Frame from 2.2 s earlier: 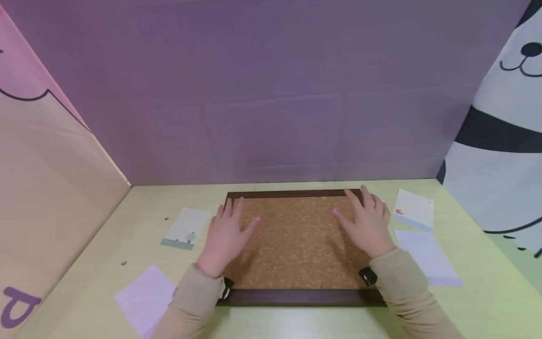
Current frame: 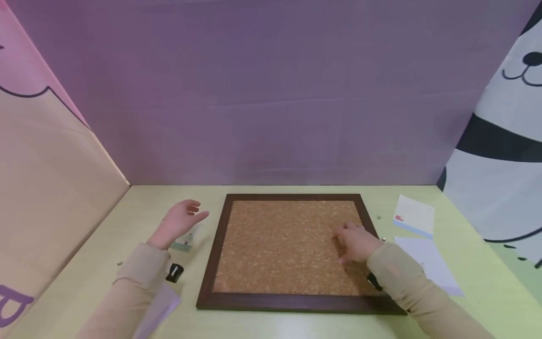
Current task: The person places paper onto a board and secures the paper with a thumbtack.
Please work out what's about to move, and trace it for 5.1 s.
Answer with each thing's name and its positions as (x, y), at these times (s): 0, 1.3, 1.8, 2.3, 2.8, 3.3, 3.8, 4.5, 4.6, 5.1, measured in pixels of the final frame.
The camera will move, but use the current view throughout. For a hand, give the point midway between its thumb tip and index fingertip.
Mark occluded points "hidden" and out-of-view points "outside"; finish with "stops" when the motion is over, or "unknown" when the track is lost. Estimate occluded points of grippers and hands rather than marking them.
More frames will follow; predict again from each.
white notepaper with teal border: (185, 238) (185, 238) (185, 238) (185, 238) (185, 238) (185, 238) (185, 238) (189, 231) stops
left hand: (206, 208) (184, 216) (186, 219) (188, 222) (189, 219) (189, 217) (185, 214) (179, 212) stops

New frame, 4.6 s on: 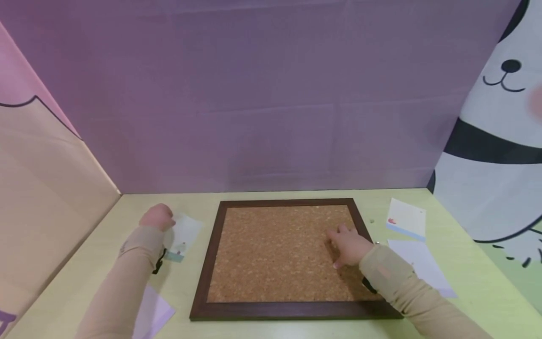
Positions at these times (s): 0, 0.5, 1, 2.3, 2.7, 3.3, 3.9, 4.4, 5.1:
white notepaper with teal border: (181, 236) (180, 233) (181, 225) (212, 213) (219, 213) (230, 217) (236, 222) (239, 225) (242, 226)
left hand: (173, 219) (172, 220) (169, 217) (200, 206) (207, 205) (219, 209) (223, 213) (227, 216) (230, 216)

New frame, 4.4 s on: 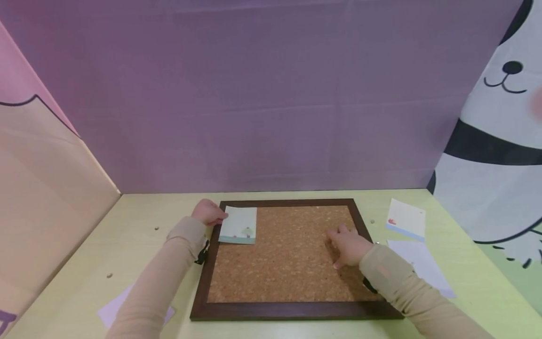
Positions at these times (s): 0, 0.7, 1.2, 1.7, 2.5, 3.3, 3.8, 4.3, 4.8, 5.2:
left hand: (227, 216) (230, 216) (230, 218) (230, 218) (230, 219) (230, 218) (229, 218) (222, 213) (204, 215) (189, 215)
right hand: (332, 256) (330, 255) (330, 255) (326, 253) (265, 245) (251, 246) unknown

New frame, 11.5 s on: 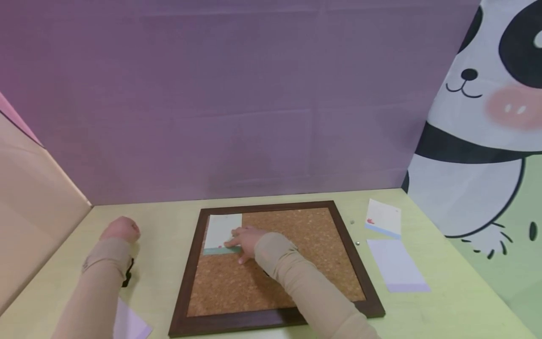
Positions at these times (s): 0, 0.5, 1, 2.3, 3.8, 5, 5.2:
small metal thumbtack: hidden hidden hidden (166, 224) (204, 217) (220, 216) (223, 217)

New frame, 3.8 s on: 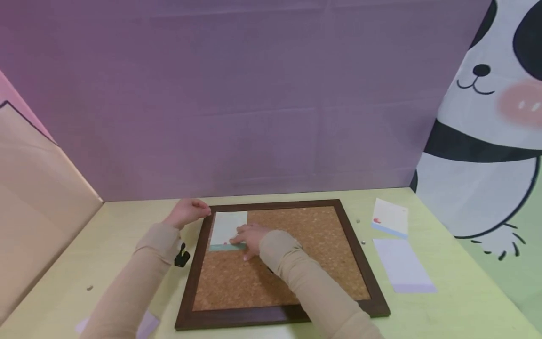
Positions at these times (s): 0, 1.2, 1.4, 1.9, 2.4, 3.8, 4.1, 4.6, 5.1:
small metal thumbtack: (209, 215) (226, 214) (228, 214) (232, 216) hidden hidden hidden hidden hidden
left hand: (212, 211) (229, 211) (232, 211) (235, 213) (235, 215) (233, 214) stops

